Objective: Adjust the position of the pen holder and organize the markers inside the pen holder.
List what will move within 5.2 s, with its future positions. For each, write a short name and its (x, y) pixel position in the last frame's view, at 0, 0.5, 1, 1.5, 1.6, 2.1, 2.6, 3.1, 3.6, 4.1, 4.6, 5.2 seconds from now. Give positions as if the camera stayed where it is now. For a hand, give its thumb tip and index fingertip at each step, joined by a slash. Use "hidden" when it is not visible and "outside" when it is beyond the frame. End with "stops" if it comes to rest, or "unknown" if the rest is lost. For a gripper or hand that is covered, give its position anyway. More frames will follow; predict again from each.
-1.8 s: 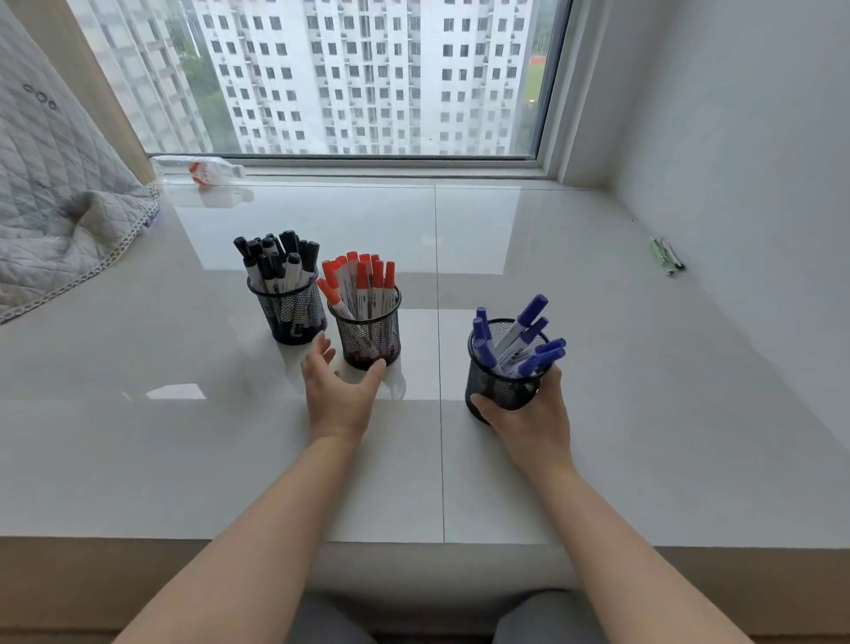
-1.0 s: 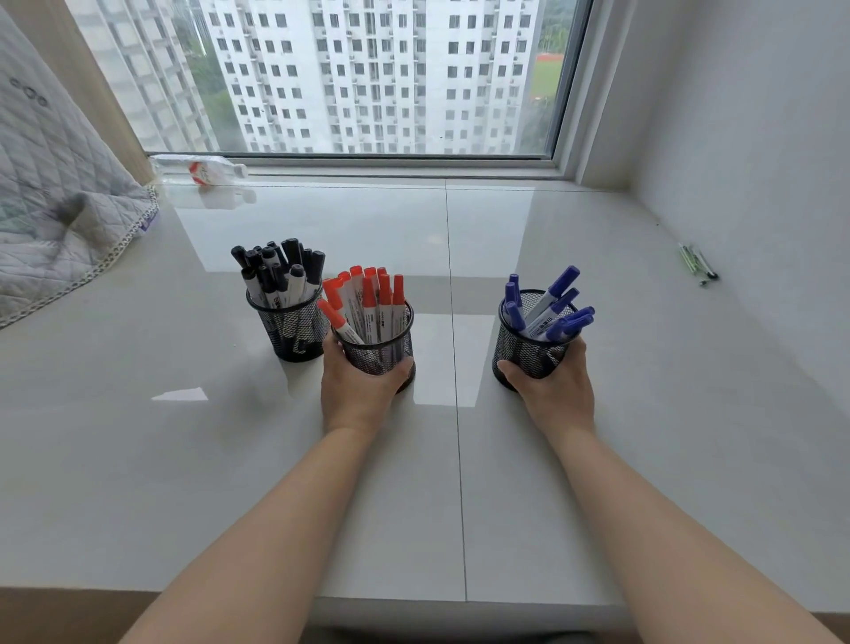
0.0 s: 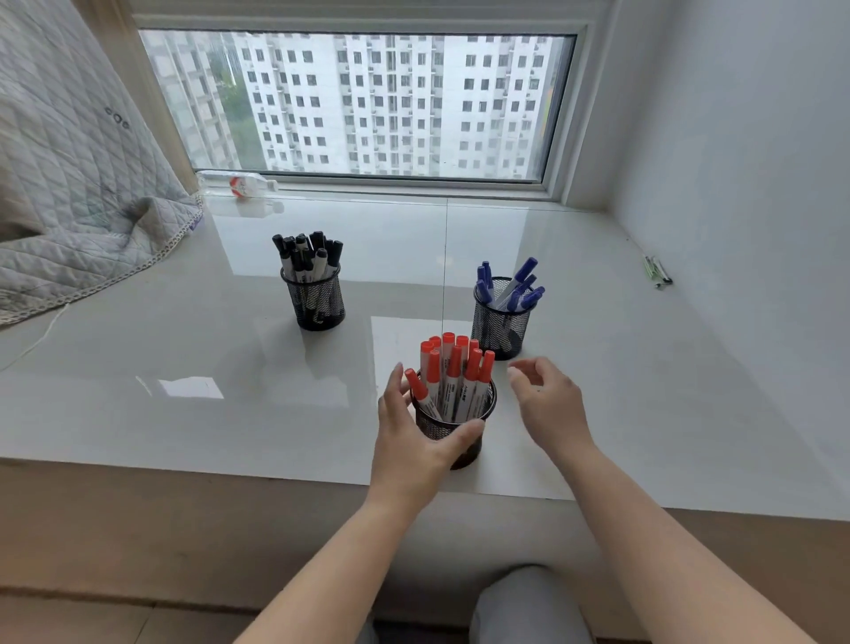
white marker with red cap: hidden hidden (433, 383) (409, 311) (400, 296) (378, 289) (355, 300) (394, 335) (416, 360) (428, 388) hidden hidden
white marker with red cap: hidden hidden (462, 379) (502, 294) (504, 274) (544, 297) (516, 350) (483, 392) (480, 395) (482, 395) hidden hidden
left hand: (481, 421)/(406, 362) (443, 348)/(422, 342) (438, 350)/(427, 354) (408, 271)/(403, 279) (377, 255)/(379, 267) (362, 316)/(374, 313) (392, 321)/(398, 323) (422, 356)/(409, 339) (428, 363)/(428, 361) (431, 379)/(403, 330) (429, 384)/(425, 360) (432, 361)/(424, 329)
right hand: (511, 370)/(506, 367) (456, 341)/(450, 335) (454, 349)/(459, 345) (531, 246)/(527, 258) (548, 246)/(545, 257) (499, 318)/(507, 301) (488, 367)/(488, 360) (488, 367)/(490, 363) (479, 374)/(485, 362) (478, 376)/(485, 360) (471, 369)/(485, 347) (462, 335)/(451, 330)

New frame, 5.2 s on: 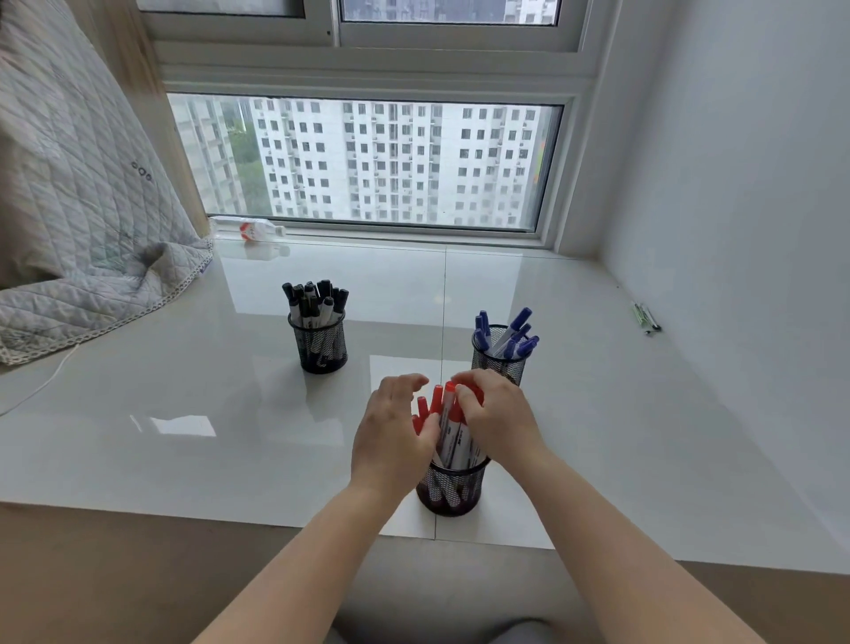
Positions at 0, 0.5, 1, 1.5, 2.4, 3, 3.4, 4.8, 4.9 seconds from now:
white marker with red cap: hidden hidden (444, 417) (429, 385) (403, 349) (348, 366) (386, 395) (440, 454) (438, 454)
white marker with red cap: hidden hidden (473, 395) (506, 339) (557, 358) (488, 419) (483, 431) hidden hidden
left hand: (433, 408)/(425, 377) (455, 393)/(455, 385) (453, 388)/(453, 382) (421, 357)/(416, 351) (387, 381)/(409, 373) (382, 378)/(391, 392) (418, 409)/(409, 402) (431, 426)/(431, 417) (429, 432)/(429, 423)
right hand: (461, 383)/(450, 377) (467, 389)/(462, 370) (486, 360)/(482, 356) (535, 300)/(533, 300) (506, 372)/(506, 364) (468, 422)/(473, 428) (466, 429)/(499, 379) (417, 489)/(460, 431) (411, 487)/(457, 432)

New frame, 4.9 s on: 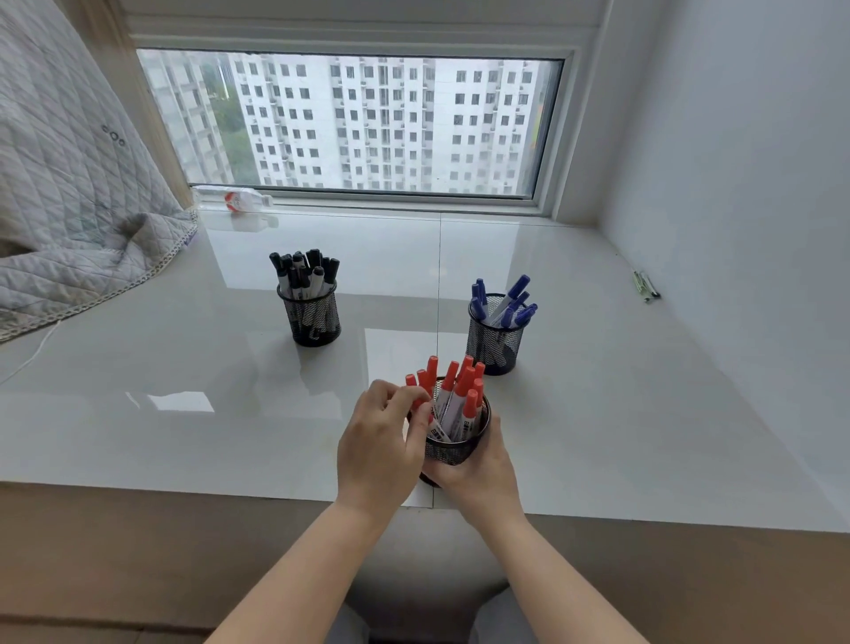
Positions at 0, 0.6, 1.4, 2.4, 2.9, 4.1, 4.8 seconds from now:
black mesh pen holder with red markers: (454, 436) (420, 366) (430, 329) stops
black mesh pen holder with black markers: (312, 311) (312, 311) (312, 307) (377, 423) (413, 454) stops
white marker with black cap: hidden hidden hidden hidden hidden (385, 417) (336, 377)
white marker with black cap: hidden hidden hidden hidden hidden (479, 405) (531, 391)
left hand: (425, 403)/(425, 394) (322, 360)/(293, 342) (337, 314)/(288, 293) (409, 444)/(364, 401) (436, 474)/(405, 426) (394, 397)/(379, 404) (318, 408)/(324, 414)
right hand: (408, 458)/(454, 402) (395, 390)/(437, 356) (409, 340)/(459, 320) (411, 435)/(420, 418) (439, 449)/(443, 432) (492, 373)/(493, 392) (481, 401)/(495, 383)

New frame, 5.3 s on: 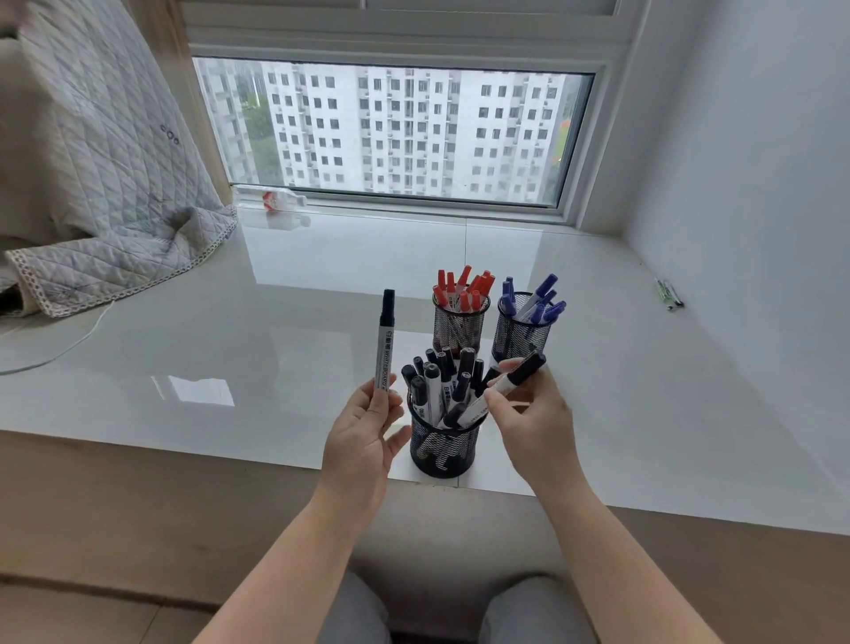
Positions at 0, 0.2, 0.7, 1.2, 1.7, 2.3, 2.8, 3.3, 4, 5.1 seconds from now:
white marker with black cap: (385, 353) (374, 345) (363, 368) (398, 401) (416, 393) hidden hidden hidden hidden hidden
white marker with black cap: (495, 393) (487, 394) (475, 405) (477, 403) (479, 397) hidden hidden hidden hidden hidden
white marker with black cap: hidden hidden hidden hidden hidden hidden (440, 386) (499, 307) (534, 303) (463, 379)
left hand: (386, 384)/(400, 377) (375, 372)/(401, 383) (389, 388)/(407, 379) (427, 400)/(426, 402) (414, 368)/(387, 351) (438, 412)/(422, 363) (476, 433)/(436, 375) stops
right hand: (486, 388)/(497, 369) (479, 393)/(510, 335) (474, 403)/(475, 372) (485, 394)/(476, 376) (485, 392)/(481, 371) (477, 353)/(467, 349) (425, 367)/(427, 351) (550, 265)/(557, 271) (497, 322)/(495, 311) (459, 361)/(451, 345)

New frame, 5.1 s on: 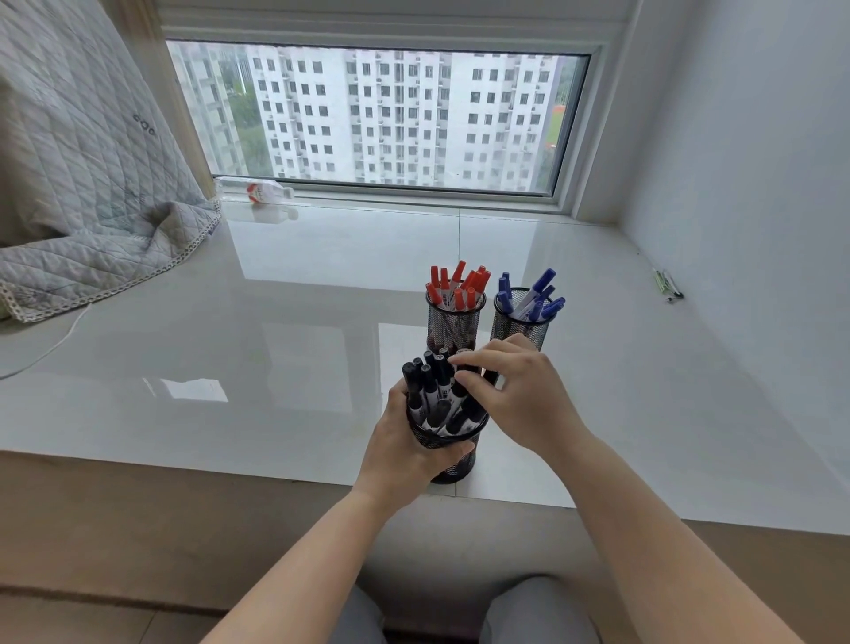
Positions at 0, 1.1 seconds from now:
black mesh pen holder with black markers: (445, 429) (398, 367)
left hand: (472, 444)/(427, 379) (418, 388)/(388, 348)
right hand: (454, 367)/(445, 350) (466, 422)/(482, 388)

